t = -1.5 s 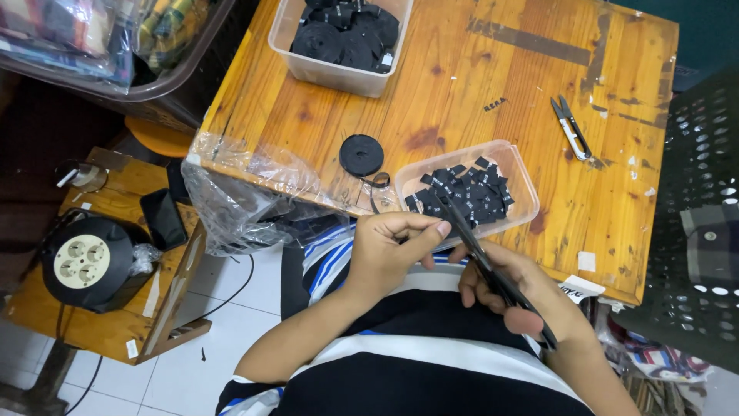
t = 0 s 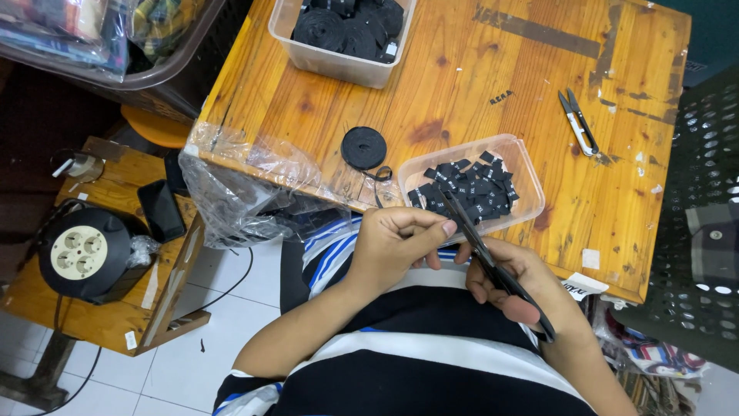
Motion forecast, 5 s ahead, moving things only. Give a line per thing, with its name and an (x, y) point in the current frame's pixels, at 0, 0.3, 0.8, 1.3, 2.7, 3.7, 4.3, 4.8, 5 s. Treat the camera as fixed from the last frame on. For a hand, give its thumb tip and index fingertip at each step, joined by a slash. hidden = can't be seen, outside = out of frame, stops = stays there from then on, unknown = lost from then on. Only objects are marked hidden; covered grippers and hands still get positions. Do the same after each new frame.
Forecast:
large black scissors: (487, 259) (487, 260) (487, 259) (486, 260) (557, 186) (506, 275) (500, 273) stops
black label ribbon: (416, 232) (415, 232) (416, 231) (416, 230) (451, 233) (431, 239) stops
left hand: (450, 230)/(455, 225) (450, 230)/(455, 225) (450, 229)/(455, 224) (450, 228)/(455, 223) (459, 239)/(465, 231) (461, 237)/(466, 247) stops
right hand: (520, 310)/(456, 250) (518, 309)/(456, 249) (507, 301)/(457, 253) (498, 298)/(457, 259) (493, 218)/(526, 184) (508, 298)/(470, 254) (496, 292)/(465, 255) (499, 289)/(468, 260) (495, 290)/(467, 262)

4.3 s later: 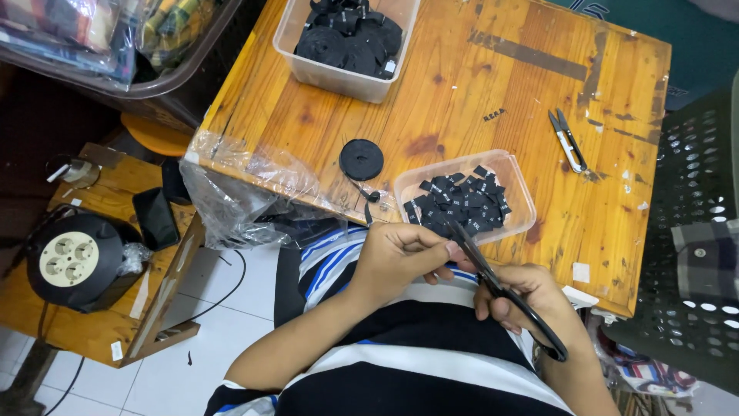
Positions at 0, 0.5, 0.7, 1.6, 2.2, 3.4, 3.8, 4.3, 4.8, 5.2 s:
large black scissors: (494, 283) (494, 284) (494, 284) (493, 284) (491, 279) (557, 263) (510, 293) (493, 278) stops
black label ribbon: (423, 247) (422, 248) (423, 247) (426, 248) (426, 246) (437, 253) (434, 244) (421, 245) stops
left hand: (453, 247)/(458, 256) (453, 249)/(458, 256) (451, 249)/(459, 255) (455, 249)/(459, 255) (453, 247)/(459, 251) (461, 258)/(464, 259) (454, 247)/(461, 243) (453, 246)/(456, 252) (454, 243)/(458, 238) (456, 243)/(458, 238)
right hand: (490, 302)/(460, 266) (493, 299)/(463, 271) (489, 300)/(462, 273) (483, 302)/(463, 276) (482, 294)/(463, 278) (546, 325)/(517, 249) (538, 342)/(471, 271) (529, 323)/(457, 265) (520, 323)/(461, 258) (511, 315)/(459, 259)

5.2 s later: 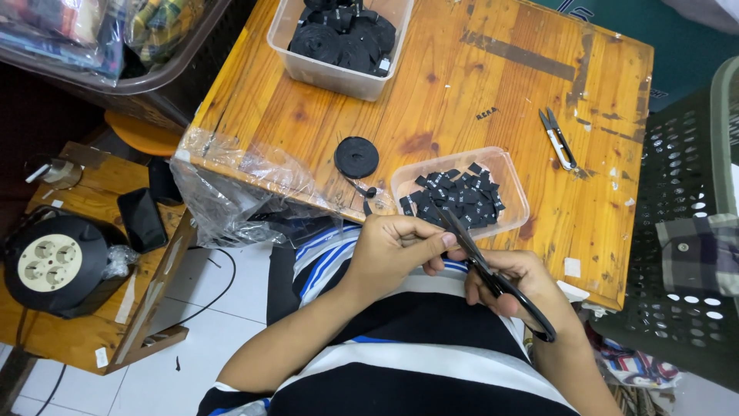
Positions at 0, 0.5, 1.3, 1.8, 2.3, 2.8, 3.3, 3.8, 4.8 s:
large black scissors: (487, 270) (487, 269) (486, 270) (487, 273) (487, 275) (486, 276) (486, 268) (512, 237) (513, 292)
black label ribbon: (420, 239) (420, 239) (420, 238) (420, 240) (421, 241) (422, 241) (422, 242) (440, 263) (414, 237)
left hand: (452, 239)/(454, 234) (451, 237)/(454, 235) (451, 238)/(452, 235) (451, 242)/(454, 239) (451, 242)/(454, 239) (452, 243)/(455, 238) (452, 243)/(456, 238) (466, 268)/(466, 266) (441, 234)/(449, 234)
right hand: (507, 308)/(455, 255) (493, 293)/(452, 258) (478, 289)/(454, 263) (515, 310)/(455, 265) (521, 320)/(455, 268) (500, 306)/(455, 268) (490, 300)/(460, 264) (461, 269)/(483, 229) (497, 325)/(474, 252)

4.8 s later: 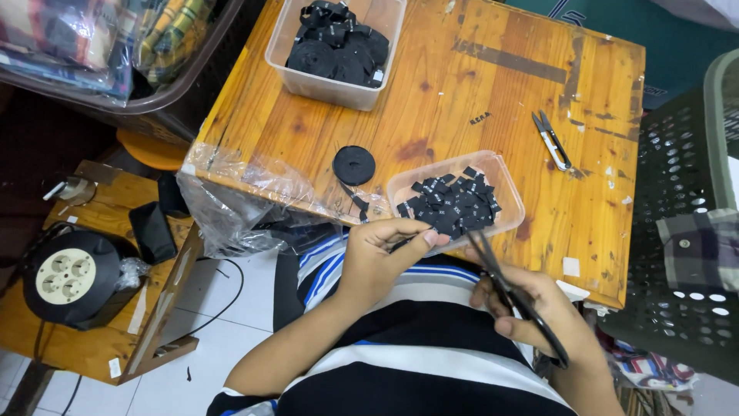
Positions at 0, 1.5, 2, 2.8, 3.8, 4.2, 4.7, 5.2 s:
large black scissors: (508, 291) (480, 267) (480, 268) (478, 267) (512, 235) (526, 228) (537, 225) (506, 286)
black label ribbon: (409, 240) (411, 243) (411, 244) (412, 244) (435, 258) (438, 255) (443, 258) (407, 239)
left hand: (434, 237)/(442, 236) (446, 238)/(448, 234) (443, 240)/(446, 232) (443, 240)/(445, 233) (461, 256)/(464, 257) (454, 261)/(458, 249) (451, 263)/(458, 253) (432, 233)/(435, 228)
right hand: (492, 324)/(469, 253) (484, 284)/(450, 258) (477, 283)/(447, 258) (472, 283)/(448, 261) (466, 258)/(486, 225) (477, 250)/(499, 221) (493, 248)/(514, 217) (494, 313)/(474, 274)

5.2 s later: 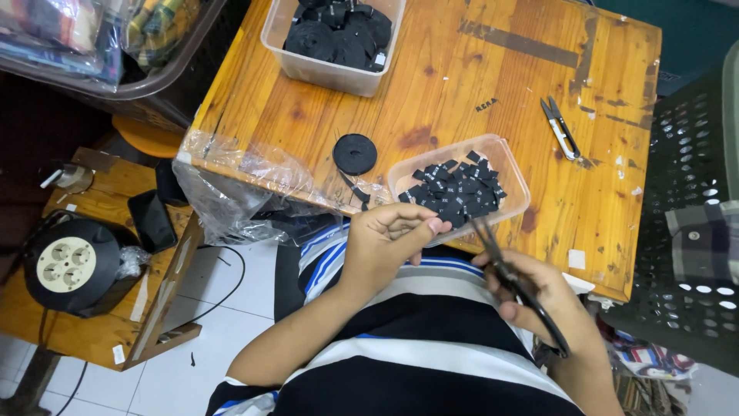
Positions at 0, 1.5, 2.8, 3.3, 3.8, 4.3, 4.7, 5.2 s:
large black scissors: (510, 280) (484, 255) (480, 253) (480, 255) (479, 255) (490, 249) (516, 246) (499, 230)
black label ribbon: (409, 231) (416, 230) (416, 229) (415, 228) (415, 228) (409, 224) (395, 222) (419, 224)
right hand: (497, 307)/(477, 267) (480, 292)/(453, 246) (472, 275)/(453, 249) (472, 278)/(454, 249) (473, 278)/(455, 248) (483, 267)/(467, 240) (518, 282)/(484, 225) (454, 237)/(477, 204)

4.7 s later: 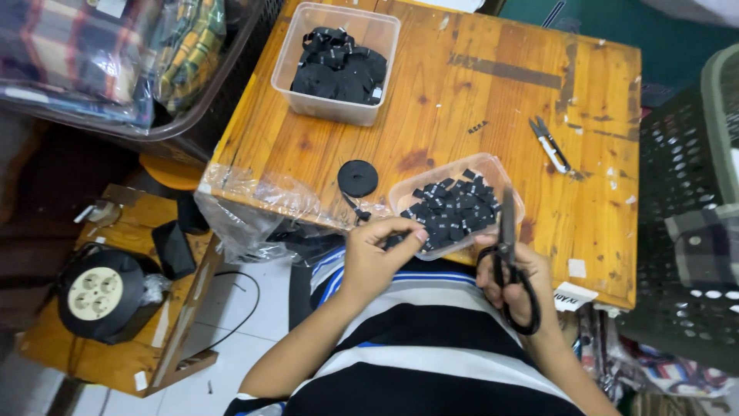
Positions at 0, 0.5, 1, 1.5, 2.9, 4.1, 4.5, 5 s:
large black scissors: (508, 257) (491, 242) (489, 231) (510, 251) (462, 291) (456, 286) stops
black label ribbon: (395, 239) (416, 239) (425, 229) (422, 244) (411, 210) stops
left hand: (426, 234)/(425, 226) (437, 242)/(439, 235) (442, 231)/(449, 225) (428, 246)/(433, 237) (418, 214)/(420, 212) (428, 225)/(431, 219) stops
right hand: (511, 290)/(480, 239) (450, 251)/(469, 219) (446, 236)/(473, 206) (463, 253)/(490, 230) (455, 313)/(450, 273) (453, 307)/(450, 275) stops

